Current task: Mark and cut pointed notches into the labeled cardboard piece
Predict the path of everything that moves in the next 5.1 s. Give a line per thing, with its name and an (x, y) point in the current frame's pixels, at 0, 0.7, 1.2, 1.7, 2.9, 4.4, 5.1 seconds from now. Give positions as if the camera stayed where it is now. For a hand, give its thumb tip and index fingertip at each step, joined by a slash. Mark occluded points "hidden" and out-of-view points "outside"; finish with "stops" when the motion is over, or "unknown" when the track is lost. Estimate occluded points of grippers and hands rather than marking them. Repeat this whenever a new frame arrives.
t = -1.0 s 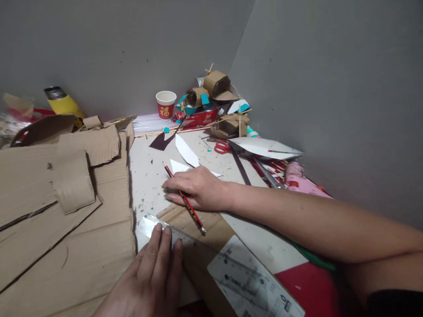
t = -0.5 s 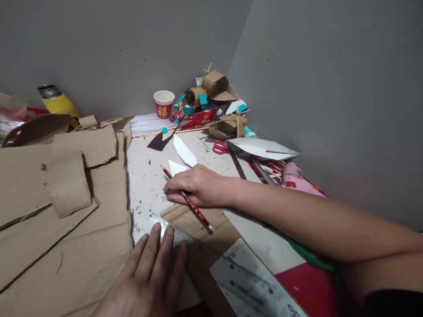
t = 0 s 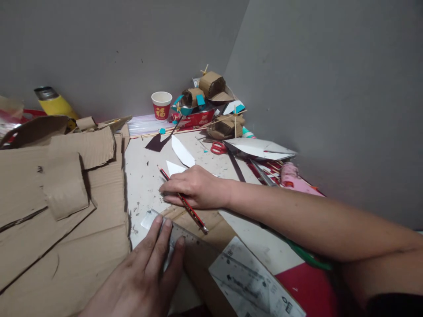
red and black pencil: (184, 201) (185, 187) (184, 187) (183, 187) (182, 191) (186, 180) (193, 170)
left hand: (185, 304)/(180, 242) (170, 304)/(172, 246) (169, 299)/(189, 253) (164, 299)/(184, 255) (176, 294)/(185, 248) (185, 307)/(184, 250) (184, 305)/(185, 250)
right hand: (166, 199)/(162, 193) (166, 184)/(162, 178) (166, 185)/(162, 179) (166, 186)/(161, 180) (164, 187)/(159, 181) (168, 177)/(162, 168) (173, 166)/(165, 155)

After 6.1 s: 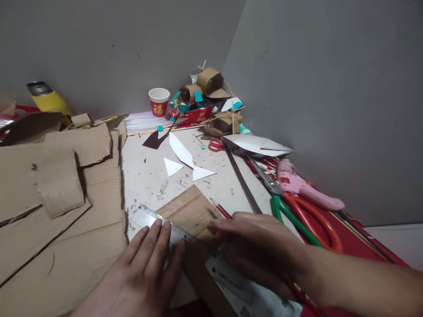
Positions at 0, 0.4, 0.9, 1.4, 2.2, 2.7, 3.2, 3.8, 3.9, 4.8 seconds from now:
red and black pencil: (254, 246) (252, 271) (232, 273) (231, 272) (229, 269) (228, 267) (297, 262) (204, 194) (198, 191) (191, 191)
left hand: (176, 298)/(181, 245) (183, 299)/(181, 246) (178, 292)/(177, 247) (183, 298)/(176, 247) (184, 296)/(179, 245) (178, 290)/(179, 243) (179, 299)/(177, 243) (182, 283)/(179, 241) (174, 266)/(180, 243) (170, 263)/(178, 241)
right hand: (231, 252)/(215, 228) (232, 273)/(213, 254) (232, 306)/(211, 287) (229, 308)/(210, 285) (230, 310)/(208, 287) (229, 307)/(207, 287) (247, 245)/(220, 226) (175, 213)/(177, 210) (168, 209)/(174, 207) (165, 206)/(169, 207)

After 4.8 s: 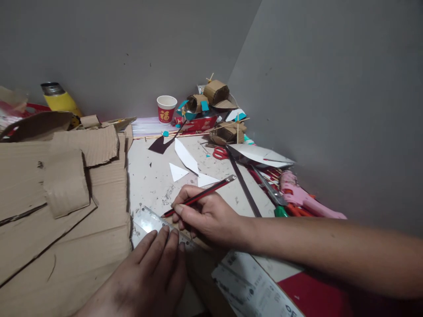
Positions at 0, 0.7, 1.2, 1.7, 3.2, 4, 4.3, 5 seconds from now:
red and black pencil: (200, 196) (209, 198) (224, 206) (227, 209) (198, 194) (216, 201) (253, 204) (246, 227)
clear plastic ruler: (194, 251) (195, 251) (195, 250) (194, 251) (193, 253) (191, 253) (192, 255) (200, 263)
left hand: (175, 271)/(183, 249) (196, 306)/(183, 249) (197, 312)/(184, 249) (195, 312)/(183, 249) (198, 308)/(184, 249) (197, 308)/(184, 249) (190, 313)/(184, 250) (153, 262)/(163, 236)
right hand: (173, 211)/(176, 212) (188, 219)/(194, 219) (198, 228)/(208, 228) (200, 225)/(210, 229) (170, 211)/(177, 212) (184, 223)/(198, 223) (222, 213)/(220, 215) (226, 220)/(219, 209)

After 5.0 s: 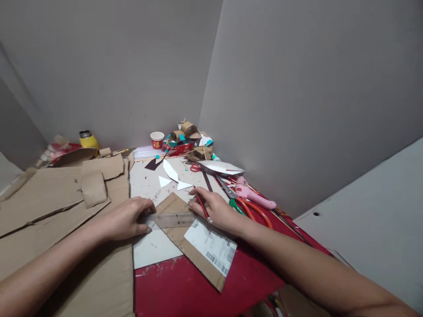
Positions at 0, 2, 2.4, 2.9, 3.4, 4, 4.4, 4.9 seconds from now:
red and black pencil: (203, 207) (249, 207) (250, 204) (244, 211) (228, 229) (184, 228) (167, 237) (167, 237)
clear plastic ruler: (171, 220) (123, 204) (123, 204) hidden hidden hidden hidden hidden
cardboard piece with white shipping label: (194, 235) (187, 265) (173, 260) (149, 203) (132, 201) (126, 196) (119, 192) (126, 199)
left hand: (148, 228)/(155, 216) (187, 246)/(185, 239) (170, 228)/(172, 232) (179, 238)/(177, 220) (164, 221)/(164, 207) (154, 218)/(154, 210) (151, 214)/(152, 209) (151, 219)/(151, 213)
right hand: (190, 203)/(188, 199) (204, 204)/(198, 201) (203, 207)/(201, 207) (201, 204)/(194, 199) (190, 220)/(185, 216) (189, 217)/(174, 202) (241, 217)/(239, 208) (253, 219)/(243, 203)

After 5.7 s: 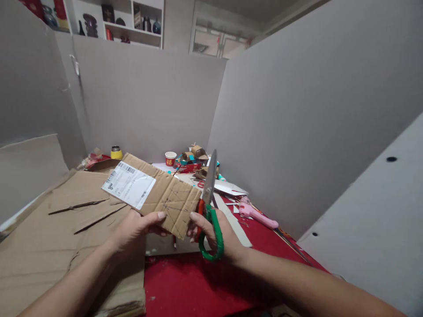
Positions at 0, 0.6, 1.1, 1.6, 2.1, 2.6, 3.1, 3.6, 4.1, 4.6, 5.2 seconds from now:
cardboard piece with white shipping label: (152, 194) (142, 182) (123, 172) (120, 171) (119, 171) (119, 172) (120, 174) (123, 174) (125, 175) (128, 177) (131, 177)
large scissors with green and orange handles: (207, 204) (203, 199) (194, 223) (187, 233) (185, 233) (183, 234) (183, 235) (184, 235) (185, 235) (184, 235) (186, 238)
left hand: (167, 212)/(169, 197) (165, 208)/(167, 209) (153, 197)/(155, 205) (155, 198)/(157, 209) (158, 200)/(159, 211) (159, 200)/(159, 211) (159, 200)/(159, 212) (159, 201)/(160, 209) (160, 203)/(161, 207) (156, 199)/(159, 205) (157, 198)/(159, 207)
right hand: (188, 212)/(188, 220) (188, 208)/(191, 213) (197, 237)/(192, 242) (186, 253)/(178, 251) (185, 250)/(172, 248) (185, 252)/(170, 246) (183, 252)/(175, 255) (183, 250)/(175, 252) (182, 253)/(180, 255) (184, 247)/(183, 259) (185, 248)/(192, 262)

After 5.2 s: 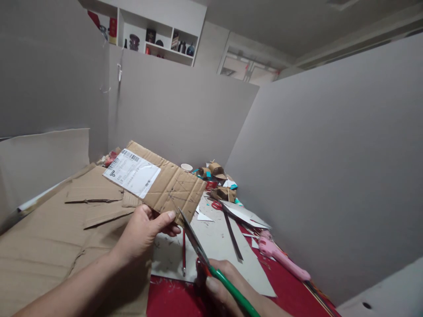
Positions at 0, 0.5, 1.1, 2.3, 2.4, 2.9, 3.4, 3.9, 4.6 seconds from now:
cardboard piece with white shipping label: (155, 181) (155, 181) (155, 183) (159, 184) (159, 185) (161, 188) (161, 186) (165, 190) (168, 193)
left hand: (180, 211)/(178, 220) (181, 211)/(178, 220) (182, 215)/(181, 229) (180, 209)/(180, 218) (181, 210)/(179, 218) (184, 214)/(182, 225) (183, 213)/(181, 224) (186, 216)/(181, 233) (185, 217)/(183, 226)
right hand: (207, 279)/(209, 297) (205, 275)/(213, 294) (204, 274)/(201, 290) (205, 277)/(207, 295) (206, 277)/(206, 294) (209, 275)/(201, 294) (206, 275)/(205, 295) (206, 276)/(205, 298) (204, 273)/(198, 293)

